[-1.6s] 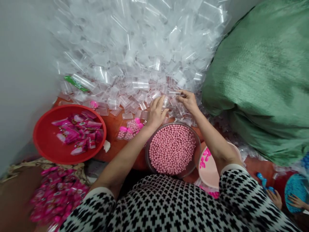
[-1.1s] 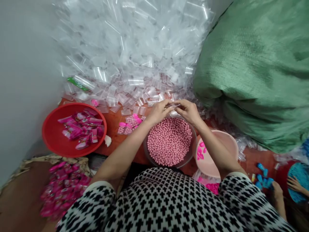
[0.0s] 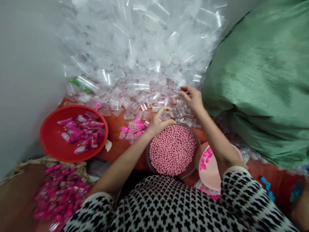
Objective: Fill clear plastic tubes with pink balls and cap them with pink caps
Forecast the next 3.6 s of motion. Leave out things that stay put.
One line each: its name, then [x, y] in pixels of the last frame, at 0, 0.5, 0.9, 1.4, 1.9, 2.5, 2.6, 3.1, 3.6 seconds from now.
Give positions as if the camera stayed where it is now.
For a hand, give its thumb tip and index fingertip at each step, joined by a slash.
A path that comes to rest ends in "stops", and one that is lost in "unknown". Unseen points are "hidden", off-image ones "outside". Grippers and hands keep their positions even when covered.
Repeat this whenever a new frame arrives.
bunch of clear plastic tubes: [166, 116] [161, 114] [164, 118] [167, 124] [164, 125] [165, 111] [170, 110] [164, 111] [163, 111]
left hand: [176, 122]/[170, 112] [173, 118]/[165, 111] [159, 104]/[172, 107] [169, 127]/[166, 110] [160, 114]/[168, 112] [171, 114]/[166, 106] [174, 114]/[170, 107] [170, 115]/[164, 105] [171, 114]/[164, 104]
right hand: [179, 93]/[179, 90] [177, 87]/[178, 82] [165, 125]/[159, 113] [169, 121]/[167, 120] [166, 124]/[160, 120] [183, 104]/[182, 100] [181, 106]/[180, 104] [179, 113]/[182, 108] [179, 112]/[179, 110]

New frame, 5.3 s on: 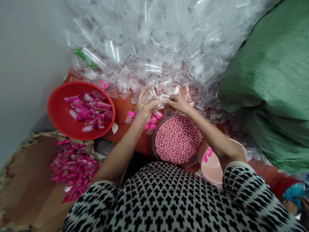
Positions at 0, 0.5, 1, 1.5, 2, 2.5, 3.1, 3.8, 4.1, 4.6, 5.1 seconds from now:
bunch of clear plastic tubes: [152, 99] [155, 107] [138, 118] [153, 128] [189, 163] hidden hidden hidden hidden hidden hidden
clear plastic tube: hidden hidden hidden hidden hidden hidden hidden [182, 140] [187, 146] [193, 157] [191, 154]
left hand: [160, 102]/[150, 87] [163, 111]/[155, 97] [147, 121]/[132, 106] [155, 134]/[143, 106] [184, 152]/[184, 120] [181, 140]/[177, 128] [193, 145]/[192, 135] [180, 142]/[181, 139] [187, 149]/[186, 143] [193, 160]/[190, 150] [191, 156]/[189, 145]
right hand: [161, 102]/[169, 107] [163, 104]/[164, 101] unknown

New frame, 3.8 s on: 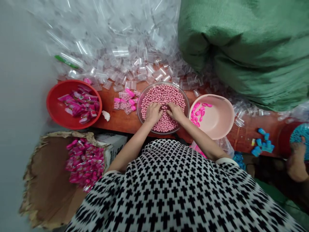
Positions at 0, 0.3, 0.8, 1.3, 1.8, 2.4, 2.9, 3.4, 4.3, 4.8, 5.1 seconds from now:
clear plastic tube: [164, 108] [166, 107] [170, 111] [170, 111] [170, 109] [171, 111] [170, 110] [175, 112] [166, 113] [165, 113] [162, 111]
pink cap: hidden hidden hidden hidden hidden hidden hidden hidden [169, 111] [166, 111] [163, 105]
left hand: [162, 110]/[163, 107] [165, 109]/[165, 105] [169, 112]/[168, 108] [169, 111]/[168, 107] [170, 108]/[169, 104] [171, 112]/[170, 109] [173, 109]/[172, 106] [179, 112]/[179, 108] [168, 114]/[170, 109] [166, 113]/[168, 108] [161, 109]/[163, 103]
right hand: [168, 110]/[166, 106] [168, 109]/[168, 106] [171, 116]/[168, 109] [171, 115]/[170, 110] [172, 111]/[170, 107] [171, 115]/[172, 113] [206, 106]/[204, 105] unknown

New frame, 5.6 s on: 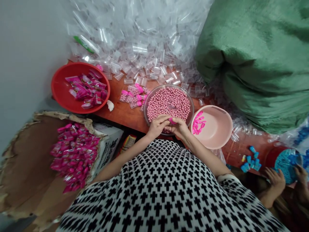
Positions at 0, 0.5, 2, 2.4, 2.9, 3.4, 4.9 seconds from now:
clear plastic tube: [169, 124] [134, 100] hidden hidden hidden hidden hidden
pink cap: [171, 120] [136, 96] hidden hidden hidden hidden hidden
clear plastic tube: hidden [170, 108] [169, 117] [165, 111] [175, 117] [182, 113] [173, 113]
pink cap: hidden hidden hidden hidden [203, 124] [186, 114] [175, 108]
left hand: [170, 121]/[172, 119] [134, 99]/[132, 94] [172, 118]/[172, 116] [170, 113]/[168, 109] [183, 117]/[181, 115] [186, 112]/[183, 111] [173, 110]/[174, 106]
right hand: [171, 119]/[169, 120] [170, 113]/[171, 110] [172, 121]/[172, 120] [187, 121]/[187, 118] [203, 124]/[203, 125] [186, 116]/[185, 112] [188, 116]/[182, 107]

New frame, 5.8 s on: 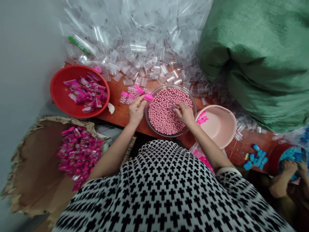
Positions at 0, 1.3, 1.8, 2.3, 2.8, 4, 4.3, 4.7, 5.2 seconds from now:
clear plastic tube: [146, 102] [140, 105] [140, 105] hidden hidden hidden hidden hidden hidden
pink cap: [149, 97] [142, 101] [142, 101] hidden hidden hidden hidden hidden hidden
clear plastic tube: [173, 107] hidden [172, 115] [175, 119] [170, 115] [179, 120] [181, 121] [183, 123] [179, 124]
pink cap: hidden hidden hidden hidden hidden hidden [210, 117] [188, 119] [182, 120]
left hand: [146, 101]/[146, 96] [163, 115]/[164, 111] [170, 117]/[171, 114] [175, 119]/[175, 114] [174, 117]/[172, 111] [182, 122]/[180, 116] [185, 121]/[183, 117] [185, 124]/[185, 121] [182, 125]/[182, 125]
right hand: [172, 110]/[173, 106] [176, 118]/[174, 117] [170, 119]/[173, 114] [178, 123]/[176, 117] [180, 120]/[179, 118] [212, 123]/[211, 121] [208, 121]/[208, 120] [189, 126]/[187, 120] [181, 127]/[181, 122]

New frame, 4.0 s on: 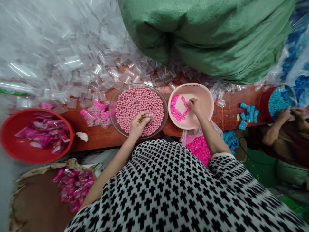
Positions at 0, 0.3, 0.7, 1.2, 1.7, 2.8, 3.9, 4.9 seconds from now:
clear plastic tube: [148, 118] [148, 118] [150, 119] [146, 122] [143, 124] [93, 118] hidden hidden
pink cap: hidden [184, 98] [151, 114] [147, 117] [145, 119] [94, 112] hidden hidden
left hand: [150, 118]/[148, 113] [150, 117]/[150, 112] [152, 120]/[153, 116] [148, 122]/[151, 121] [142, 123]/[144, 119] [94, 117]/[96, 113] [140, 119]/[142, 113] [143, 116]/[139, 109]
right hand: [189, 103]/[188, 101] [183, 103]/[183, 102] [154, 120]/[151, 115] [148, 124]/[148, 119] [146, 126]/[142, 116] [137, 107]/[136, 107] [144, 120]/[139, 111] [142, 114]/[137, 110]

